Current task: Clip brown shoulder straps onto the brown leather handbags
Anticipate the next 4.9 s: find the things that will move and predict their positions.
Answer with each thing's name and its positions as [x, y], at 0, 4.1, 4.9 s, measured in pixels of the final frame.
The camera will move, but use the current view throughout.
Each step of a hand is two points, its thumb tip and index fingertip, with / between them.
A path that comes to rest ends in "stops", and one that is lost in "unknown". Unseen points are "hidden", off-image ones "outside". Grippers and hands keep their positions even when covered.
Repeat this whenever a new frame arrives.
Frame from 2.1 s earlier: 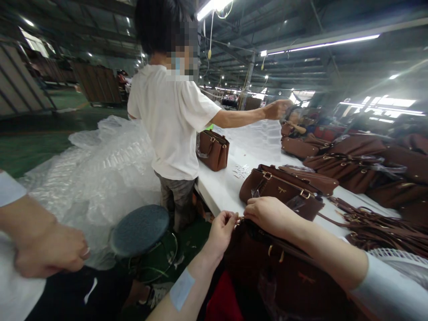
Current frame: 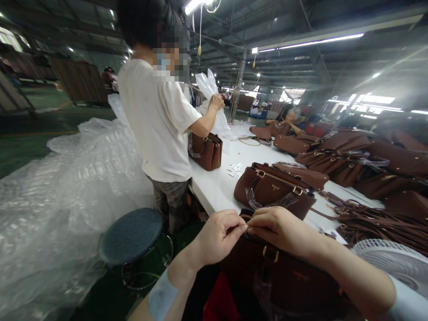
brown shoulder strap: [249, 232] outside outside
left hand: [247, 226]/[246, 238] outside outside
right hand: [250, 232]/[247, 238] outside outside

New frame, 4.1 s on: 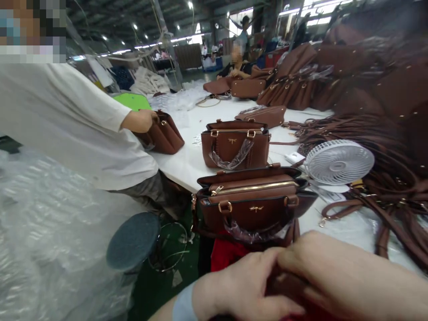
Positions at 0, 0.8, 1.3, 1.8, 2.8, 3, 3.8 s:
brown shoulder strap: [284, 285] [262, 261] [275, 233] [282, 237] [323, 221] [320, 229] [279, 200]
left hand: [304, 320]/[300, 267] [257, 290]/[254, 251] [283, 241]/[279, 244] [303, 249]/[296, 249] [313, 170]/[300, 176] [309, 172]/[298, 177] [161, 205]/[164, 196]
right hand: [299, 286]/[297, 289] [293, 268]/[296, 270] [308, 239]/[292, 232] [305, 237]/[296, 236] [311, 179]/[304, 182] [314, 178]/[307, 180] [283, 174]/[274, 170]

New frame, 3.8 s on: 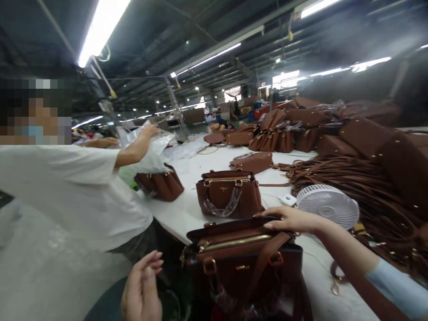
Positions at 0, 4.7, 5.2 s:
right hand: [265, 227]/[260, 221] [348, 294]/[347, 303] outside

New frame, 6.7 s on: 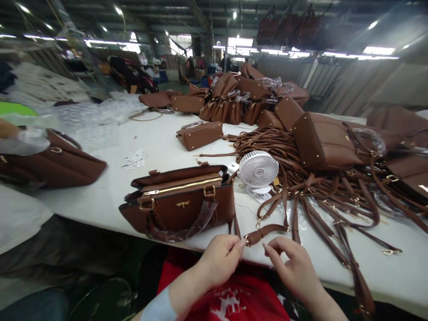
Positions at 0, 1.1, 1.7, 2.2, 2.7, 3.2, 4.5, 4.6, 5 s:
brown leather handbag: [181, 207] [181, 207] [181, 207] [181, 207] [187, 212] [182, 214] [177, 212] [179, 209] [190, 205]
brown shoulder strap: [271, 229] hidden hidden [206, 235] [163, 227] [165, 220] [238, 246] stops
left hand: [247, 241]/[241, 262] [267, 267]/[269, 215] [334, 233]/[336, 251] [137, 231]/[151, 218] [118, 199]/[127, 206] [121, 199]/[126, 204] [128, 209]/[125, 202] [138, 210]/[134, 202] [167, 194]/[161, 198]

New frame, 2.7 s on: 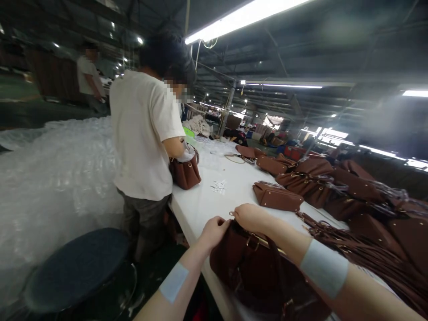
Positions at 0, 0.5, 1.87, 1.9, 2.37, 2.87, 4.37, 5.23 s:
brown leather handbag: [257, 272] [256, 270] [271, 270] [274, 268] [280, 272] [277, 264] [277, 264] [274, 273]
brown shoulder strap: [281, 281] [273, 272] outside outside outside outside [285, 311] [248, 226]
left hand: [231, 219]/[229, 227] [232, 220]/[230, 225] [258, 240]/[255, 232] [266, 247]/[263, 238] [273, 245]/[263, 243] [293, 309]/[294, 288] [281, 286]/[274, 304] [237, 226]/[240, 230]
right hand: [234, 214]/[238, 220] [234, 212]/[237, 221] [301, 273]/[287, 245] [305, 276]/[291, 250] [358, 292]/[339, 276] outside [298, 305]/[285, 307] [265, 221]/[259, 227]

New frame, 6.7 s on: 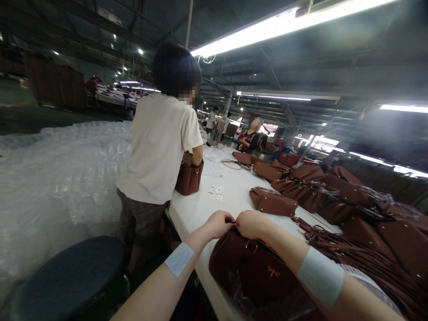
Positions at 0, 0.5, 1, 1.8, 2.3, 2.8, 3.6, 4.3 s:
brown leather handbag: [261, 272] [261, 271] [259, 273] [266, 274] [267, 276] [266, 275] [274, 265] [272, 258]
brown shoulder strap: [234, 224] [234, 223] [232, 223] [240, 224] [244, 228] [245, 230] [240, 229] [238, 228]
left hand: [231, 227]/[236, 226] [231, 220]/[235, 227] [233, 221]/[231, 225] [241, 213]/[237, 215] [246, 225]/[243, 231] [247, 227]/[245, 234] [243, 226]/[240, 232] [243, 229]/[241, 232]
right hand: [240, 227]/[240, 230] [240, 228]/[239, 229] [239, 228]/[236, 229] [248, 226]/[244, 228] [246, 233]/[248, 242] [245, 234]/[249, 244] [243, 229]/[246, 242] [243, 230]/[248, 243]

